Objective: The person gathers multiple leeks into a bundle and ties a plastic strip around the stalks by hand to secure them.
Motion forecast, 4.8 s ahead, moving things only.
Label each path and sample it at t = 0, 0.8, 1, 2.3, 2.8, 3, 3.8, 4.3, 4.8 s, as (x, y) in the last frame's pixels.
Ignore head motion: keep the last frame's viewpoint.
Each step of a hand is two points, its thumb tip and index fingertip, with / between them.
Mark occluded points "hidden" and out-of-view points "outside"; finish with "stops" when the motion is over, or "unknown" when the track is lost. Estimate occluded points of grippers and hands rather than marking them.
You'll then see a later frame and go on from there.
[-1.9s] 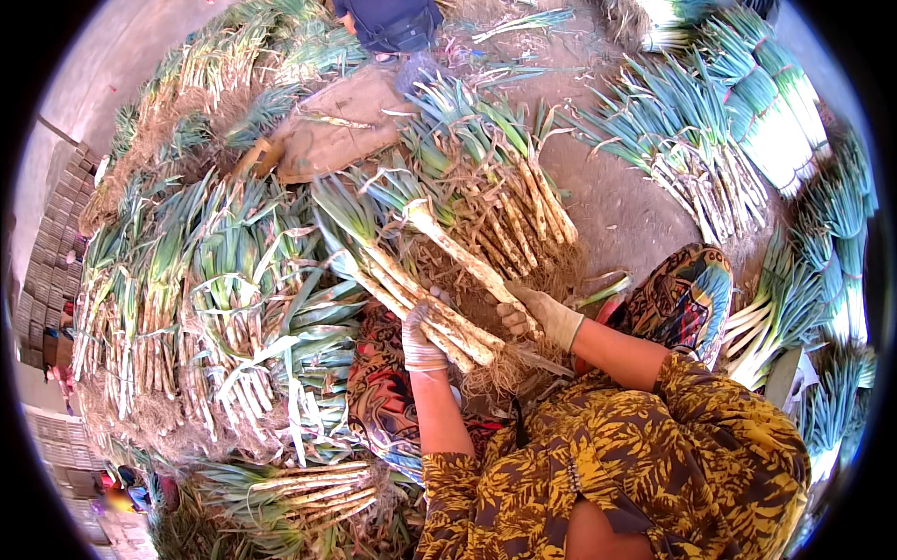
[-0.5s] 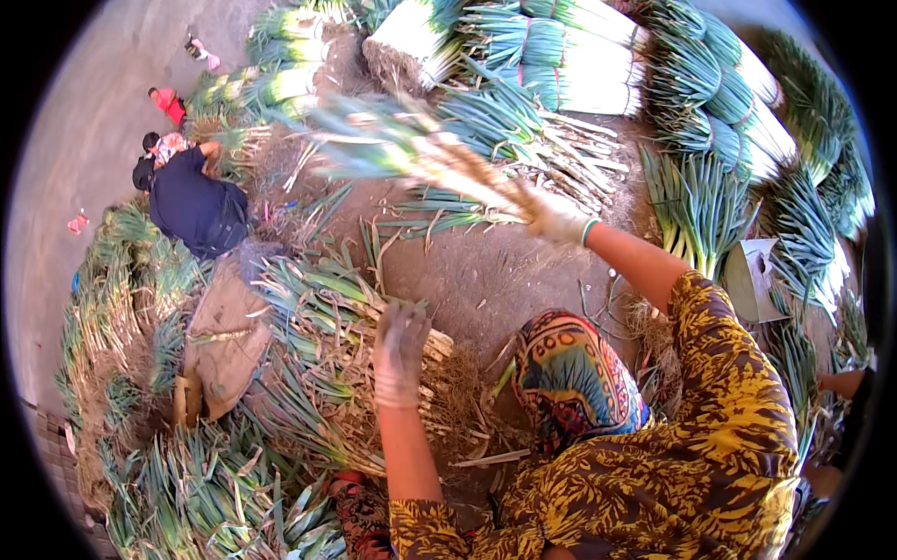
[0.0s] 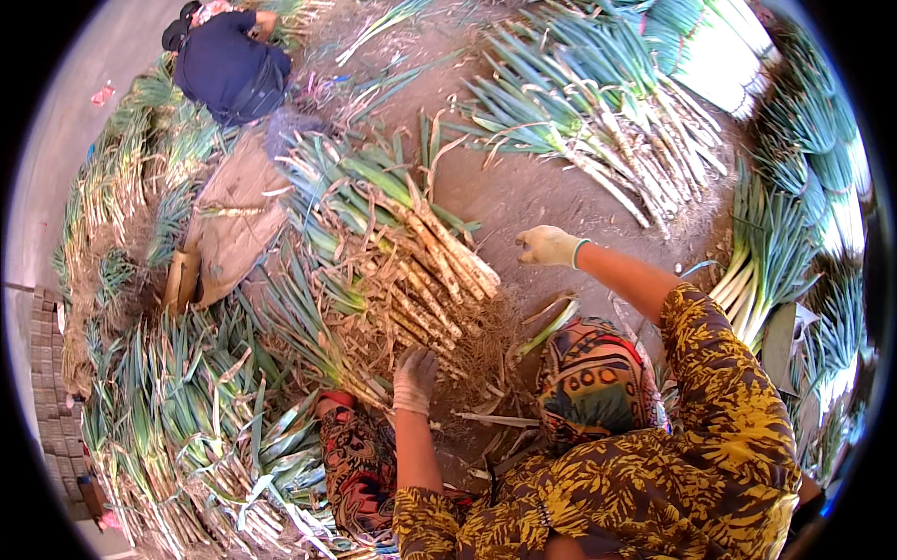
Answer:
bunch of leeks: (413, 221) (422, 218) (419, 217) (621, 146) (613, 101) (618, 113) hidden hidden hidden
bunch of leeks: hidden hidden hidden (461, 238) (461, 238) (461, 238) (436, 216) (452, 226) (444, 233)
left hand: (415, 350)/(414, 344) (455, 274)/(454, 270) (472, 274)/(463, 265) (548, 184)/(559, 152) (426, 316)/(434, 312) (448, 323)/(451, 320) (482, 273)/(469, 281) (481, 269)/(482, 276) (517, 297)/(512, 296)
right hand: (521, 261)/(519, 242) (467, 268)/(468, 266) (461, 267)/(468, 258) (712, 294)/(733, 246) (669, 136)/(680, 112) (589, 218)/(589, 204) (501, 238)/(501, 227) (507, 292)/(506, 279) (488, 306)/(503, 264)

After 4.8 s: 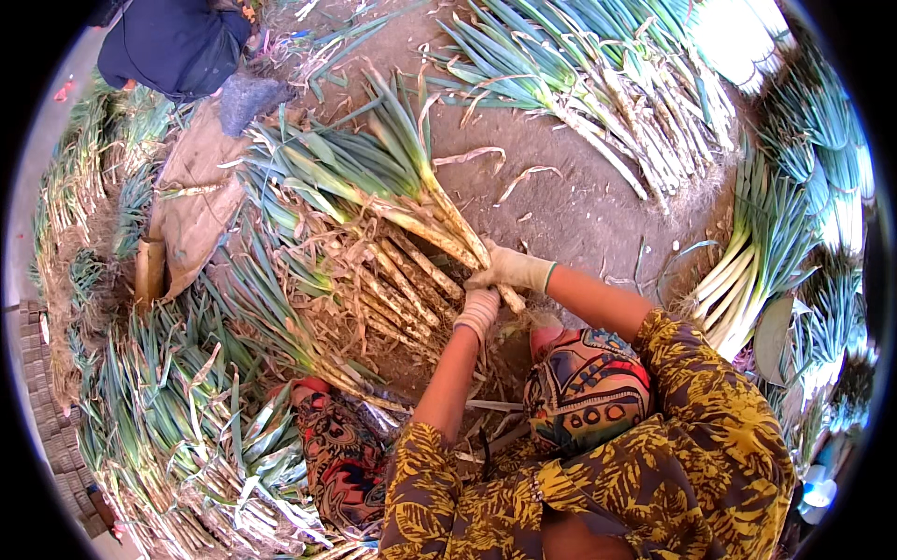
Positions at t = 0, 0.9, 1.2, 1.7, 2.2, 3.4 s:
bunch of leeks: (418, 203) (510, 106) (544, 91) (543, 107) stops
bunch of leeks: hidden (466, 165) (466, 165) (466, 165) (466, 165) (318, 247)
left hand: (501, 274)/(496, 271) (519, 175)/(502, 130) (460, 248)/(462, 244) (409, 304)/(412, 296) (413, 326)/(417, 321) (422, 277)/(410, 272)
right hand: (470, 286)/(485, 235) (623, 230)/(630, 200) (619, 180)/(629, 153) (647, 228)/(672, 223) (654, 163)/(635, 158) (463, 284)/(454, 273)

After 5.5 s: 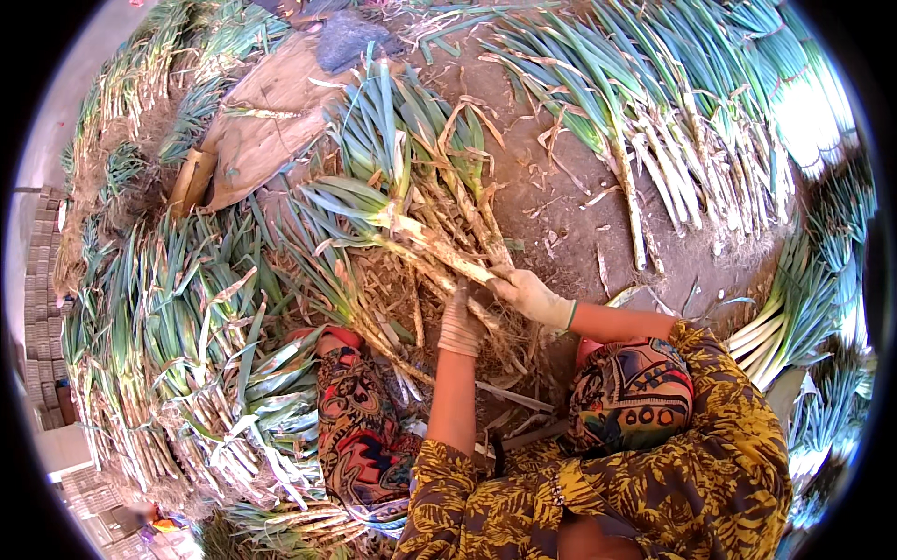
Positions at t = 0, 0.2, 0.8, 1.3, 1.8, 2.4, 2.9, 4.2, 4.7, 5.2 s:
small bunch of leeks: (406, 235) (407, 239) (406, 263) (410, 265) (424, 142) (588, 123) (580, 134) hidden hidden hidden
thick leek: hidden hidden hidden hidden hidden hidden hidden (549, 175) (610, 87) (679, 116)
slender leek: hidden hidden hidden hidden hidden hidden (510, 183) (511, 193) (500, 196) (532, 198)
left hand: (461, 277)/(471, 268) (479, 276)/(488, 274) (437, 285)/(459, 277) (430, 271)/(447, 262) (402, 136)/(413, 115) (507, 268)/(508, 260) (516, 241)/(531, 243) (537, 264)/(534, 263) (512, 265)/(519, 265) (522, 267)/(522, 262)
right hand: (493, 284)/(490, 276) (491, 305)/(488, 289) (493, 336)/(493, 293) (502, 318)/(497, 281) (590, 240)/(589, 202) (639, 220)/(644, 213) (620, 226)/(637, 201) (567, 245)/(558, 250) (647, 179)/(653, 161) (558, 274)/(545, 259)

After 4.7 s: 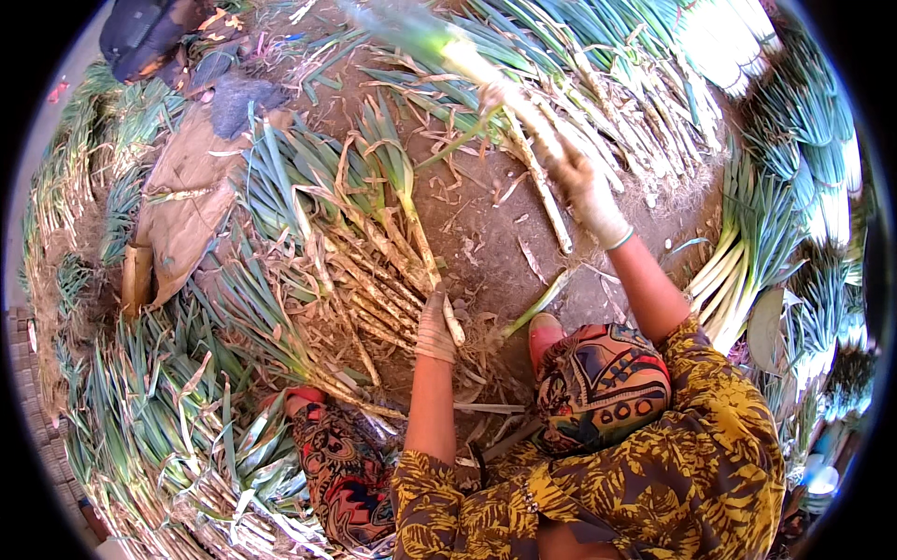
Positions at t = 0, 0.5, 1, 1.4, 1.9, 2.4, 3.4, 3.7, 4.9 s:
thick leek: (484, 77) (575, 80) stops
slender leek: (412, 217) (443, 211) (430, 191) (431, 210) (423, 192) (428, 225) (442, 215) stops
bunch of leeks: hidden hidden (335, 268) (365, 245) (369, 238) (381, 236) (365, 247) (362, 236) (380, 179)
left hand: (439, 283)/(448, 281) (451, 282)/(453, 276) (386, 333)/(370, 333) (443, 312)/(442, 305) (421, 303)/(428, 297) (447, 292)/(444, 293) (382, 321)/(376, 312) (433, 290)/(421, 283) (420, 269)/(390, 276)
right hand: (551, 159)/(555, 138) (487, 280)/(470, 268) (468, 287)/(464, 276) (472, 286)/(467, 277) (466, 296)/(461, 278) (473, 303)/(472, 287) (471, 291)/(467, 268) (460, 318)/(449, 291) (471, 287)/(460, 250)

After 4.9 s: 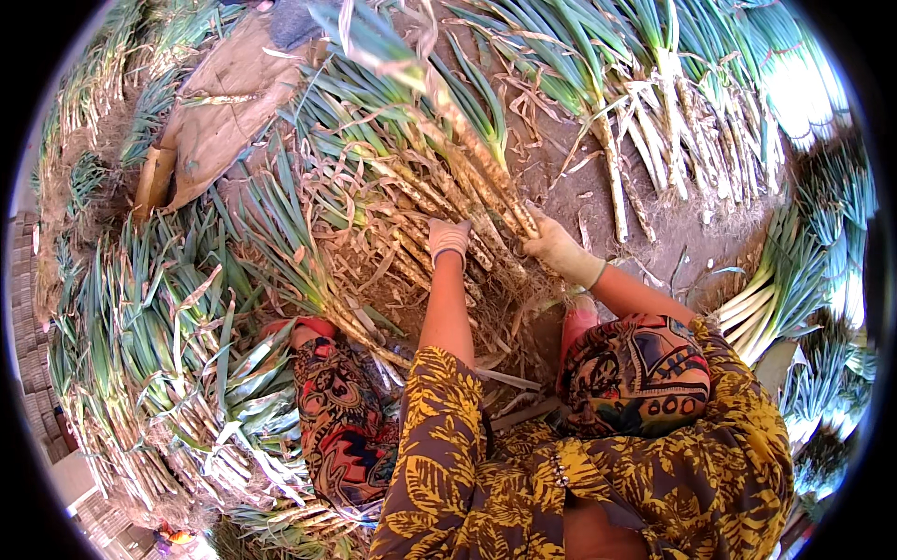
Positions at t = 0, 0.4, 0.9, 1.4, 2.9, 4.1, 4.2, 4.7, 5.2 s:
bunch of leeks: (448, 119) (447, 161) (495, 127) (684, 41) hidden hidden hidden hidden hidden
bunch of thick leeks: hidden hidden hidden (434, 154) (437, 167) (439, 177) (434, 171) (437, 202) (467, 92)
bunch of thin leeks: hidden hidden hidden hidden hidden (356, 243) (347, 244) (390, 254) (390, 254)
left hand: (465, 222)/(430, 223) (477, 237)/(452, 227) (387, 253)/(387, 242) (323, 282)/(333, 275) (394, 301)/(370, 296) (404, 266)/(390, 269) (398, 275)/(375, 275) (473, 243)/(463, 248) (500, 125)/(487, 101)
right hand: (520, 252)/(515, 211) (500, 256)/(512, 221) (587, 227)/(573, 187) (705, 150)/(718, 124) (512, 253)/(518, 229) (509, 268)/(488, 240) (507, 266)/(493, 231) (490, 296)/(502, 251) (587, 241)/(573, 181)

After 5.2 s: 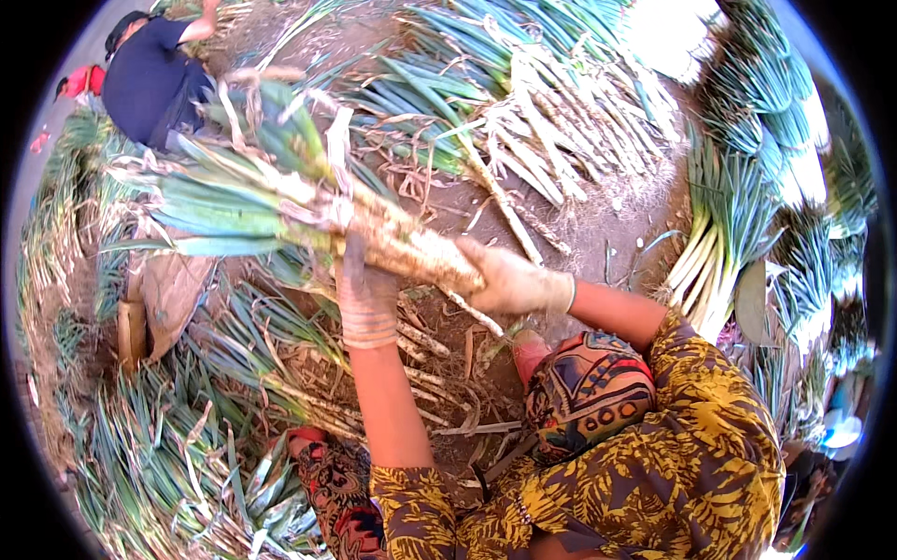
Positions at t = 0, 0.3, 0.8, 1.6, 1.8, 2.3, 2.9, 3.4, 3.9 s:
slender leek: (411, 254) (411, 254) (411, 254) (411, 254) (411, 254) (411, 254) (411, 254) (411, 254) (353, 257)
bunch of thick leeks: (329, 217) (456, 117) (433, 90) (501, 124) (501, 124) (501, 124) hidden hidden hidden
small bunch of leeks: hidden (341, 271) (341, 271) (347, 278) (359, 286) (359, 229) (539, 80) (534, 98) (534, 98)
bunch of thin leeks: (339, 355) (339, 355) (339, 355) (339, 355) (339, 355) (339, 355) (349, 338) (345, 347) (328, 394)
left hand: (358, 238)/(355, 211) (380, 278)/(371, 268) (380, 352)/(374, 351) (415, 319)/(399, 320) (425, 320)/(428, 315) (402, 376)/(384, 384) (412, 361)/(368, 374) (396, 371)/(368, 380) (378, 389)/(383, 379)
right hand: (476, 297)/(448, 249) (561, 182)/(555, 146) (542, 170)/(538, 117) (467, 266)/(465, 233) (436, 342)/(438, 302) (488, 285)/(471, 220) (570, 160)/(584, 140) (480, 305)/(486, 289) (391, 330)/(385, 317)

